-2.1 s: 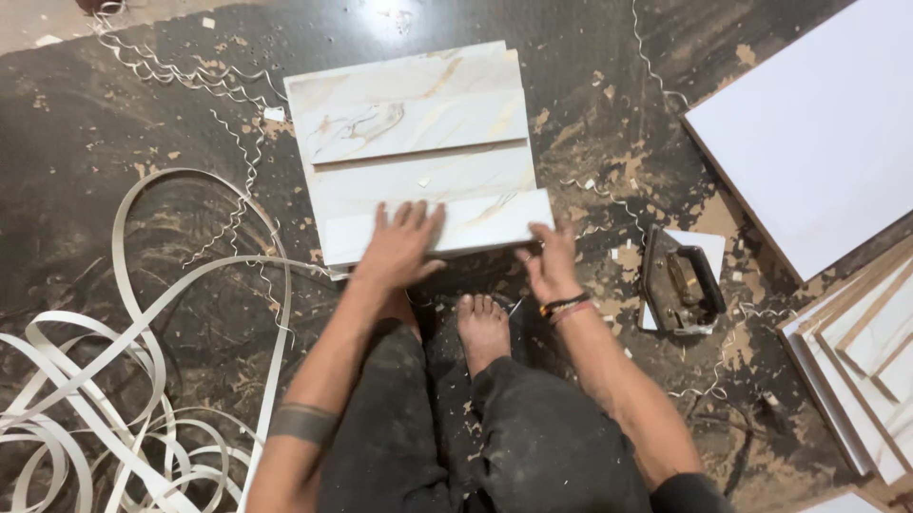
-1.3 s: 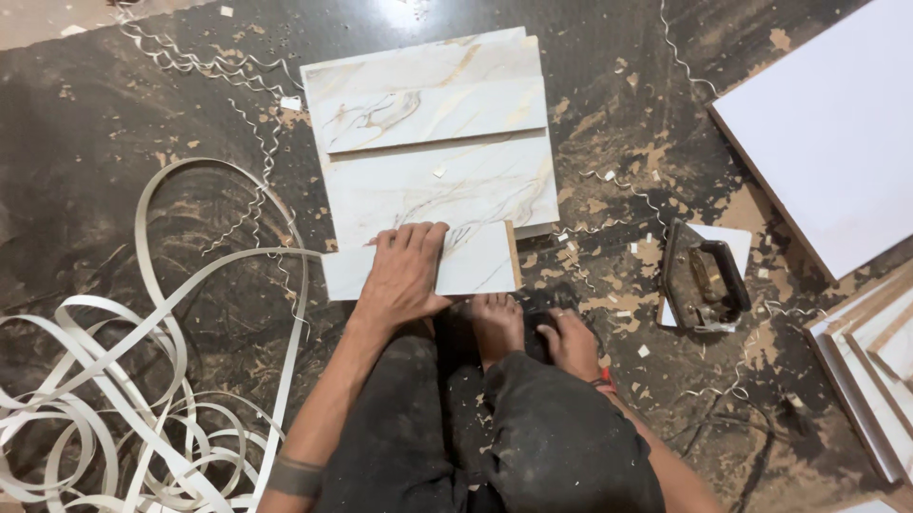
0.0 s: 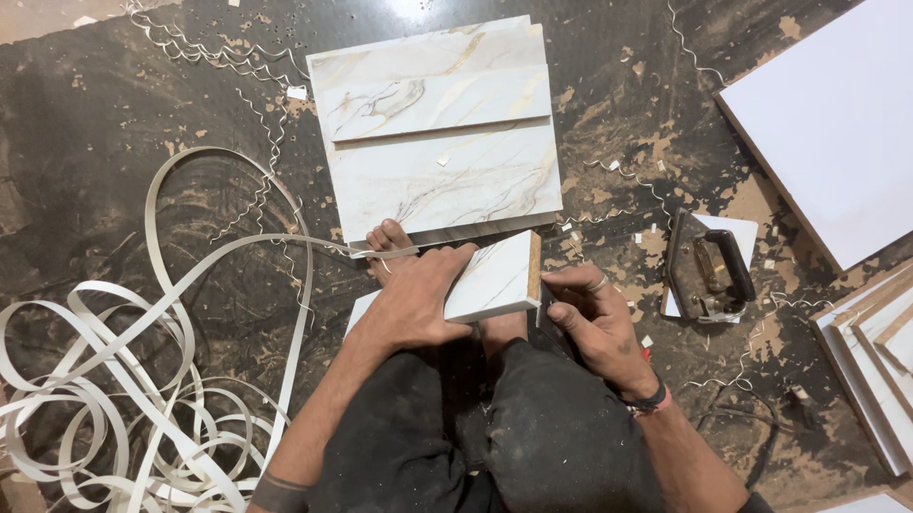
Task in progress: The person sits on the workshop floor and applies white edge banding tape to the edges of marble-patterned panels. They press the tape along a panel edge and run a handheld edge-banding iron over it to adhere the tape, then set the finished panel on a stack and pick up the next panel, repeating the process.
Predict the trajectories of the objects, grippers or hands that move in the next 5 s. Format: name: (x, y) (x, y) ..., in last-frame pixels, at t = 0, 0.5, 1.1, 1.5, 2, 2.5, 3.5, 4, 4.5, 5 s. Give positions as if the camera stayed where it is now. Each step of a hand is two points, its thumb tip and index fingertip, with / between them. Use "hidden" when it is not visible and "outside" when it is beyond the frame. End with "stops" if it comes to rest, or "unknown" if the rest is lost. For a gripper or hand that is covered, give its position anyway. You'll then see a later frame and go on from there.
narrow marble-patterned panel: (449, 286) (441, 287) (440, 287) (444, 291) (434, 292) (438, 290) (434, 296) (448, 247) (398, 227) (424, 223)
slotted metal trimming blade: (562, 302) (562, 308) (589, 305) (556, 318) (555, 307) (590, 301) (554, 288) (585, 288) (503, 288) (511, 271)
left hand: (465, 325)/(466, 245) (457, 320)/(459, 243) (463, 320)/(457, 247) (464, 326)/(459, 253) (460, 325)/(449, 247) (467, 318)/(451, 245) (470, 325)/(459, 249) (483, 296)/(442, 221) (435, 242)/(374, 165) (385, 222)/(388, 195)
right hand: (555, 310)/(550, 280) (554, 311)/(553, 285) (580, 309)/(583, 265) (540, 349)/(544, 285) (534, 328)/(543, 275) (567, 287)/(578, 242) (513, 309)/(538, 251) (580, 252)/(577, 213) (477, 287)/(480, 251) (483, 285)/(477, 251)

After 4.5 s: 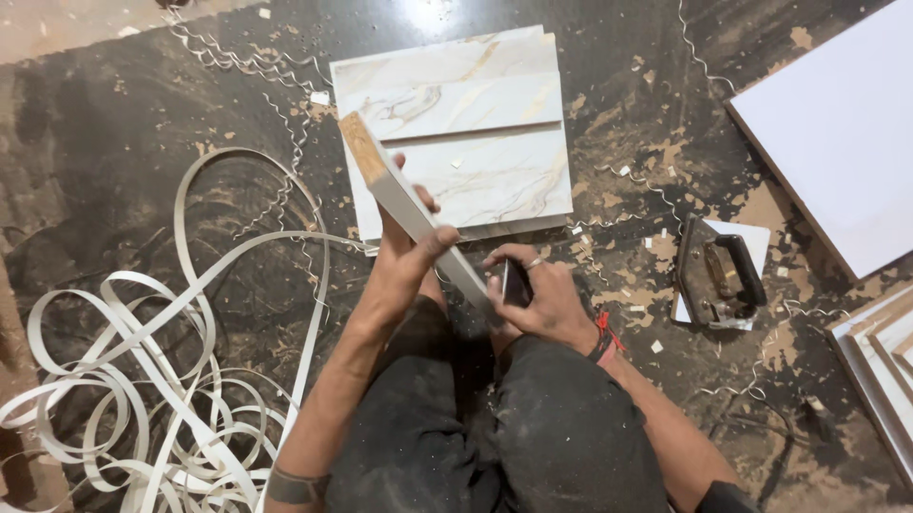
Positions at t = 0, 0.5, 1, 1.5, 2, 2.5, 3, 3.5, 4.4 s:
narrow marble-patterned panel: (417, 221) (440, 221) (415, 237) (427, 271) (426, 278) (463, 284) (436, 269) (441, 278) (416, 275)
slotted metal trimming blade: (515, 285) (523, 270) (591, 270) (612, 276) (605, 284) (509, 253) (601, 277) (535, 278) (485, 180)
left hand: (452, 234)/(395, 164) (404, 218)/(407, 194) (363, 245)/(369, 222) (381, 284)/(356, 227) (389, 292)/(367, 233) (447, 306)/(416, 236) (400, 282)/(390, 237) (432, 287)/(424, 258) (387, 291)/(379, 264)
right hand: (490, 283)/(494, 249) (495, 283)/(490, 250) (595, 250)/(587, 235) (610, 254)/(598, 240) (595, 266)/(585, 252) (515, 230)/(500, 222) (603, 264)/(593, 246) (530, 264)/(509, 253) (511, 197)/(513, 156)

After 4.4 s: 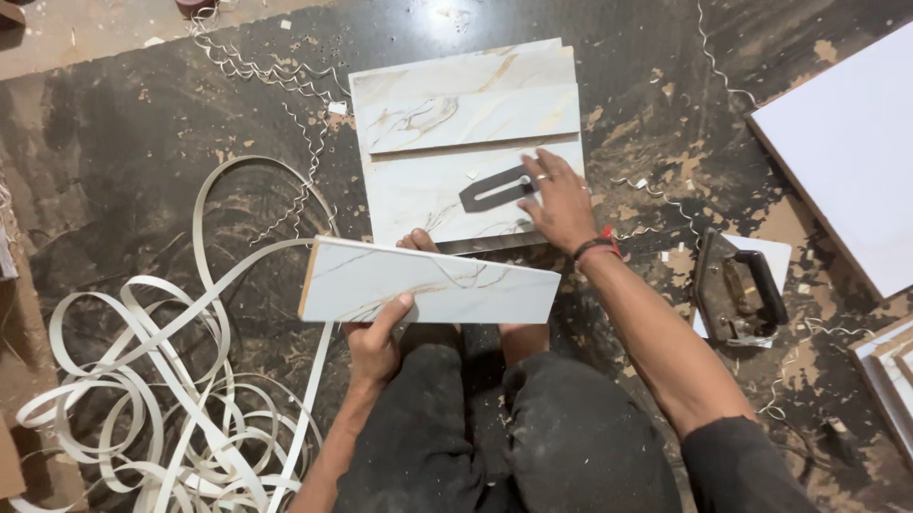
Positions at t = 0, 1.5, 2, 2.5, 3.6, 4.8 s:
narrow marble-patterned panel: (431, 285) (434, 284) (458, 285) (473, 287) (684, 254) hidden
slotted metal trimming blade: (499, 190) (570, 285) (501, 279) (574, 223) hidden hidden
left hand: (402, 300)/(394, 272) (415, 296)/(407, 270) (460, 303)/(444, 257) (454, 300)/(451, 274) (453, 286)/(464, 250) (432, 286)/(443, 258)
right hand: (526, 207)/(529, 166) (562, 285)/(550, 262) (493, 265)/(479, 253) (574, 174)/(573, 161) (638, 358)/(704, 326) (522, 263)/(523, 236)

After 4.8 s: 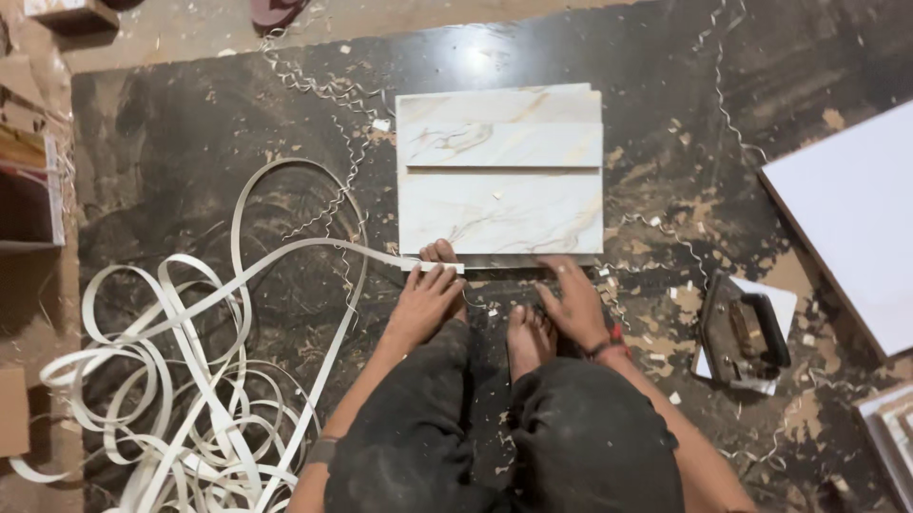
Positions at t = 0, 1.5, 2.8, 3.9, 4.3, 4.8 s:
narrow marble-patterned panel: (504, 144) (490, 232) (508, 234) (513, 236) stops
white edge banding tape: (200, 363) (200, 343) (395, 238) (406, 237) (388, 247) (305, 300)
black power cord with connector: (844, 496) (844, 496) (844, 496) (831, 440) (797, 399) (795, 387)
left hand: (449, 299)/(463, 275) (502, 247)/(501, 227) (510, 231)/(520, 220) (516, 233)/(520, 225) (523, 232)/(527, 225) (522, 232)/(528, 223)
right hand: (539, 286)/(543, 260) (511, 249)/(505, 224) (641, 323)/(644, 314) (812, 436)/(849, 435) (775, 404)/(813, 392) (765, 385)/(809, 384)

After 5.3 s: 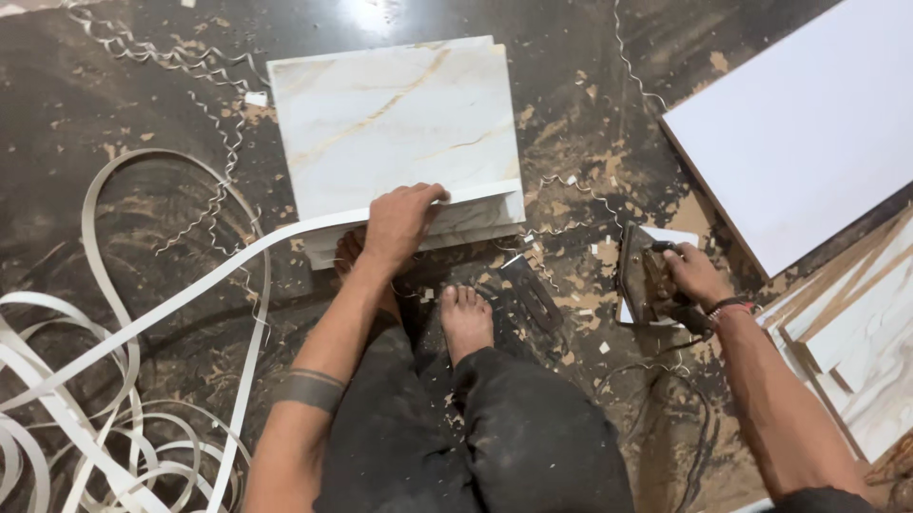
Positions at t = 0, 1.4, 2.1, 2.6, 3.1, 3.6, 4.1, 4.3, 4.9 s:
narrow marble-patterned panel: (411, 224) (409, 226) (415, 231) (408, 238) (408, 237) (419, 229) (429, 222) (424, 223) (433, 219)
black-handled iron: (655, 279) (482, 191) (508, 182) (476, 192) (434, 205) (543, 168) (378, 216) (362, 222) (349, 227)
white edge banding tape: (100, 392) (46, 459) (39, 461) (33, 469) (46, 444) (46, 460) (9, 499) outside outside
black power cord with connector: (695, 319) (540, 229) (565, 215) (531, 229) (487, 244) (598, 206) (433, 262) (416, 265) (405, 268)
left hand: (441, 206)/(443, 198) (412, 212)/(415, 197) (387, 234)/(389, 229) (375, 235)/(370, 234) (343, 246)/(340, 242) (348, 241)/(346, 240) (329, 248)/(321, 238) (314, 245)/(308, 235) (328, 236)/(322, 241)
right hand: (652, 245)/(661, 247) (475, 140)/(495, 140) (506, 134)/(523, 129) (467, 145)/(484, 141) (418, 167)/(436, 158) (544, 121)/(559, 109) (360, 189)/(382, 173) (339, 194)/(362, 176) (329, 195)/(354, 178)

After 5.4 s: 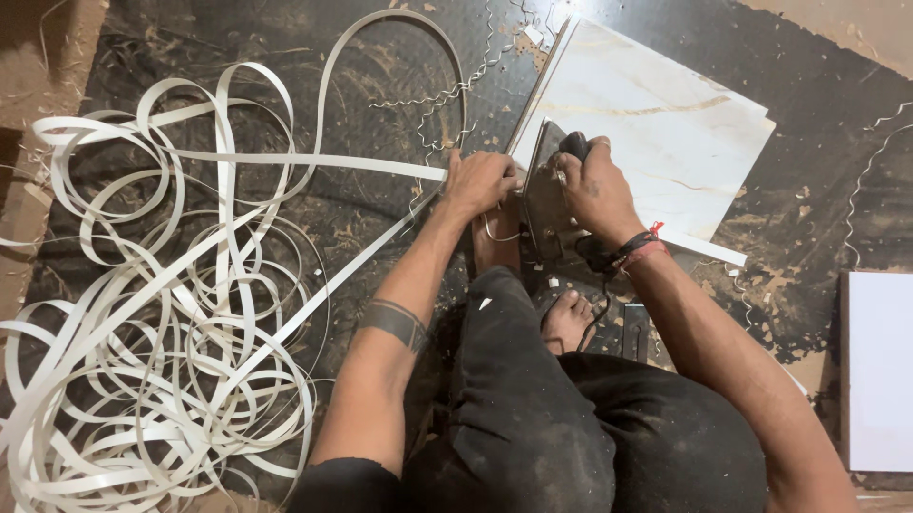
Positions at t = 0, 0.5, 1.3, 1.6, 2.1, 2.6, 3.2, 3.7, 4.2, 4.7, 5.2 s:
black-handled iron: (558, 192) (559, 191) (560, 189) (561, 190) (562, 191) (562, 190) (566, 190) (652, 216) (801, 302) (796, 414) (804, 403)
white edge banding tape: (185, 271) (184, 270) (195, 261) (195, 261) (195, 261) (195, 261) (205, 256) (240, 236) (312, 198) (359, 195) (353, 209)
black power cord with connector: (593, 255) (593, 254) (594, 253) (594, 253) (595, 253) (593, 252) (597, 251) (685, 283) (811, 369) (806, 463) (807, 461)
left hand: (523, 181)/(514, 182) (518, 178)/(512, 177) (449, 364)/(438, 351) (482, 394)/(473, 388) (464, 382)/(457, 380) (447, 381)/(442, 383) (511, 203)/(518, 164) (514, 197)/(526, 179) (516, 199)/(518, 178) (525, 203)/(533, 183) (534, 200)/(539, 183)
right hand: (565, 155)/(590, 152) (568, 155)/(593, 153) (562, 157)/(587, 153) (559, 154)/(584, 152) (555, 148)/(581, 146) (554, 149)/(578, 147) (560, 154)/(583, 155) (653, 187)/(674, 189) (825, 268)/(816, 271) (801, 361)/(830, 365) (704, 256)/(716, 245)

